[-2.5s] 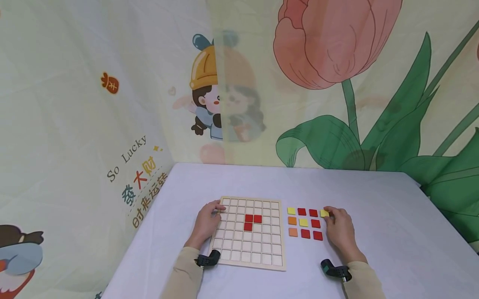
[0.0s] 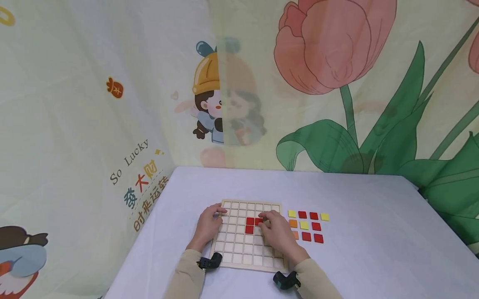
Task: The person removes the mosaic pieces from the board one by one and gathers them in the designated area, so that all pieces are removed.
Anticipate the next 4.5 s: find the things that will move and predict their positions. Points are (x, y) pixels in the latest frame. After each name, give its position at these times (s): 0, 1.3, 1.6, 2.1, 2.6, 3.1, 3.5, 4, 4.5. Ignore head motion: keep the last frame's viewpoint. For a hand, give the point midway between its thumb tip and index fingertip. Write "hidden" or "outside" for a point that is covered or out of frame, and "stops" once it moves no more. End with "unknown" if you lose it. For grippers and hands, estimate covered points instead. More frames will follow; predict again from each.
red square mosaic tile: (259, 222) (259, 221) (259, 221) (265, 218) (278, 220) (294, 222) (306, 222) (322, 221) (330, 224)
right hand: (257, 221) (257, 221) (256, 221) (262, 217) (275, 220) (292, 223) (305, 222) (322, 222) (331, 225)

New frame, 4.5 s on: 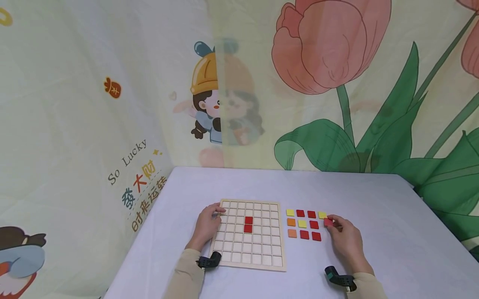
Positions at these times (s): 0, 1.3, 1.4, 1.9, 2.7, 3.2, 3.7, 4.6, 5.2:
right hand: (328, 223) (327, 226) (327, 226) (321, 220) (273, 229) (252, 229) (247, 228) (245, 229) (251, 226)

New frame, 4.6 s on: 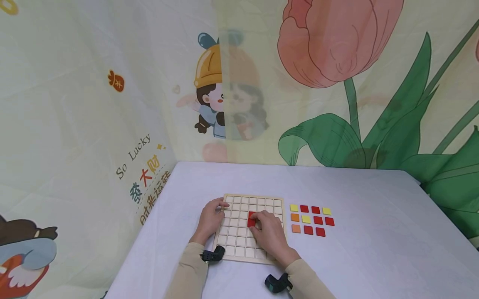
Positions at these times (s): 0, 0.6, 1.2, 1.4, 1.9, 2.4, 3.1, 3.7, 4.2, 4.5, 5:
red square mosaic tile: (251, 223) (259, 221) (276, 224) (285, 225) (304, 223) (315, 226) (336, 227) (336, 230) stops
right hand: (249, 224) (255, 221) (273, 225) (282, 225) (302, 223) (314, 226) (336, 229) (335, 231) (333, 232) (334, 232) (337, 226)

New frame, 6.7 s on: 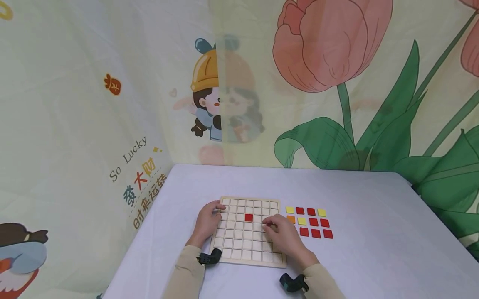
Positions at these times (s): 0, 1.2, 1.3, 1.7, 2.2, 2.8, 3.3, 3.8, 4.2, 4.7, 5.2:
red square mosaic tile: (249, 218) (248, 217) (249, 218) (248, 218) (248, 217) (253, 217) (262, 219) (273, 224) (288, 230) (293, 242) (293, 244)
right hand: (261, 227) (248, 218) (248, 218) (247, 218) (246, 218) (251, 216) (258, 219) (269, 225) (284, 230) (291, 243) (290, 245)

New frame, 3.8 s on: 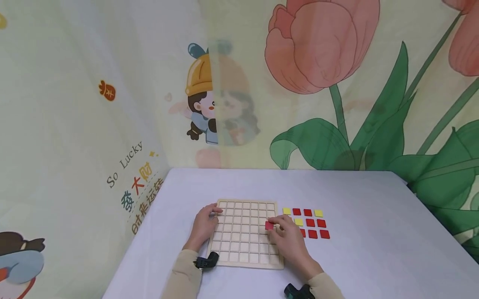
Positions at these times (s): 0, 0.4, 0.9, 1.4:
red square mosaic tile: (269, 225) (284, 231) (290, 243) (290, 245)
right hand: (266, 226) (281, 231) (288, 243) (287, 246)

